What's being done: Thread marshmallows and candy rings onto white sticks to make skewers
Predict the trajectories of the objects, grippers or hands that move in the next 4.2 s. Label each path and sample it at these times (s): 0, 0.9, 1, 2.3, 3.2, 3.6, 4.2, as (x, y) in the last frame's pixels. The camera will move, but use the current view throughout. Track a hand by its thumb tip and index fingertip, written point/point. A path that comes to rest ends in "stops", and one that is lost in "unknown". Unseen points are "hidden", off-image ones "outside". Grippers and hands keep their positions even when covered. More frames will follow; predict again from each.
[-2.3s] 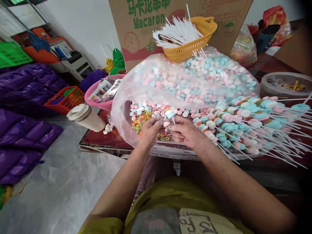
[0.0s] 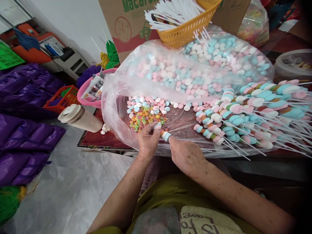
white stick skewer with marshmallows and candy rings: (166, 136) (165, 132) (175, 127) (175, 136) (185, 136) (183, 135) (175, 134)
pink and white marshmallow pair: (157, 127) (161, 125) (171, 120) (168, 130) (180, 130) (178, 129) (169, 129)
left hand: (160, 129)/(160, 124) (162, 121)/(169, 124) unknown
right hand: (173, 145)/(171, 145) (170, 138)/(166, 141) (177, 134)/(177, 140) (181, 143)/(184, 150) (189, 144)/(194, 154) (188, 143)/(193, 154) (182, 141)/(186, 148)

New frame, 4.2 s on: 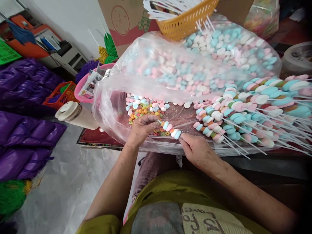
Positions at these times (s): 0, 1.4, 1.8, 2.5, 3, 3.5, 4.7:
white stick skewer with marshmallows and candy rings: (174, 133) (168, 118) (162, 97) (178, 112) (174, 114) (175, 116) (177, 133)
left hand: (161, 124)/(158, 119) (160, 106)/(164, 109) (165, 111)/(165, 112) (167, 125)/(165, 121) (171, 126)/(171, 123) (172, 129)/(170, 125) (168, 129)/(171, 122)
right hand: (181, 139)/(185, 147) (174, 123)/(171, 128) (164, 105)/(164, 104) (175, 125)/(180, 123) (169, 122)/(174, 124) (176, 125)/(179, 132) (187, 143)/(185, 145)

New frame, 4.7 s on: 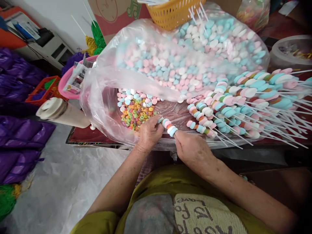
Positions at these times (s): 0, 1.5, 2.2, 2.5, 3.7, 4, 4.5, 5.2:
white stick skewer with blue and pink marshmallows: hidden hidden (162, 137) (152, 137) (176, 132) (171, 127) (167, 124) (162, 110)
left hand: (162, 125)/(164, 118) (149, 117)/(150, 118) (146, 135)/(147, 137) (143, 137)/(145, 137) (149, 117)/(146, 121) (146, 119)/(142, 123) (150, 122)/(147, 127) (148, 96)/(149, 96)
right hand: (180, 137)/(179, 140) (205, 121)/(191, 133) (175, 135)/(175, 136) (163, 133)/(159, 139) (152, 121)/(151, 123) (158, 122)/(153, 120) (157, 128)/(154, 131) (167, 87)/(167, 88)

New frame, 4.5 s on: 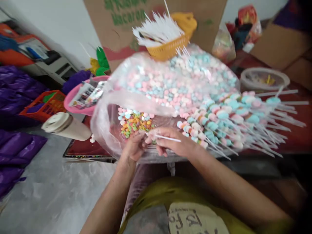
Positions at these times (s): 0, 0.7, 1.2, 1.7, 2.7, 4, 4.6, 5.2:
white stick skewer with blue and pink marshmallows: (163, 136) (159, 124) (156, 115) (161, 134) (138, 151) (169, 138) (171, 139) (164, 141)
blue marshmallow pair: hidden hidden (147, 119) (145, 132) (126, 148) (168, 138) (171, 139) (164, 141)
left hand: (148, 134)/(146, 139) (146, 111)/(147, 111) (148, 119)/(147, 119) (149, 139)/(148, 127) (129, 152)/(129, 142) (156, 138)/(154, 129) (149, 135)/(150, 135) (153, 137)/(152, 134)
right hand: (155, 140)/(152, 143) (163, 104)/(162, 104) (149, 118)/(155, 123) (143, 131)/(150, 130) (147, 160)/(140, 148) (174, 141)/(174, 146) (175, 142)/(179, 150) (171, 146)/(171, 151)

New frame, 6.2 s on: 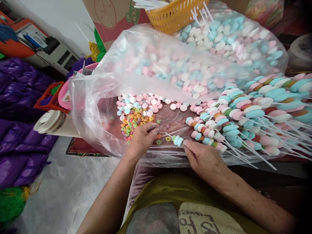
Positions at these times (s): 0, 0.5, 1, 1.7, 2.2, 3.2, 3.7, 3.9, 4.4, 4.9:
white stick skewer with blue and pink marshmallows: (178, 140) (176, 139) (171, 141) (157, 109) (160, 117) (165, 138) (163, 139) (159, 137) (151, 144) (183, 132)
blue marshmallow pair: (178, 140) (176, 139) (171, 141) hidden hidden (166, 138) (163, 138) (160, 137) (152, 142) (184, 133)
pink marshmallow pair: hidden hidden hidden hidden (155, 129) (149, 128) (153, 132) (155, 133) (146, 138) (176, 124)
left hand: (161, 129)/(163, 129) (161, 134)/(164, 130) (161, 143)/(170, 138) (148, 123)/(150, 121) (157, 135)/(156, 125) (152, 134)/(149, 122) (154, 139)/(157, 129) (156, 140)/(158, 129) (139, 123)/(148, 132) (158, 129)/(160, 126)
right hand: (186, 147)/(185, 154) (183, 147)/(182, 151) (181, 149)/(177, 152) (158, 114)/(159, 116) unknown

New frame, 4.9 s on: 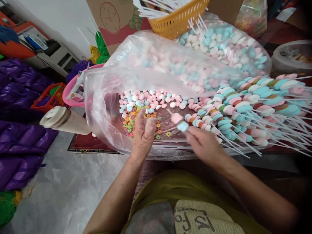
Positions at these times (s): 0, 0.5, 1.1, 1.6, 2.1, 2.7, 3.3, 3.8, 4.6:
white stick skewer with blue and pink marshmallows: (182, 125) (186, 140) (181, 144) (178, 143) (185, 141) (178, 145) (171, 141) (164, 113) (164, 109)
blue marshmallow pair: (183, 126) (187, 141) (182, 144) (178, 144) (186, 142) (179, 146) (171, 143) (165, 114) (165, 111)
pink marshmallow pair: (176, 118) (178, 135) (174, 138) (171, 137) (178, 134) (170, 139) (164, 134) (161, 107) (159, 100)
yellow candy ring: hidden hidden (166, 133) (167, 133) (173, 131) (165, 136) hidden hidden (156, 94)
left hand: (159, 122)/(161, 120) (163, 134)/(166, 132) (164, 136)/(163, 133) (166, 138)/(167, 135) (159, 137)/(160, 137) (163, 133)/(159, 132) (161, 124)/(163, 128) (150, 104)/(153, 104) (159, 118)/(157, 113)
right hand: (182, 138)/(184, 146) (193, 148)/(196, 156) (191, 153)/(190, 157) (183, 151)/(184, 158) (190, 150)/(197, 160) (186, 152)/(188, 160) (177, 151)/(178, 160) (168, 118)/(166, 123) (157, 118)/(158, 116)

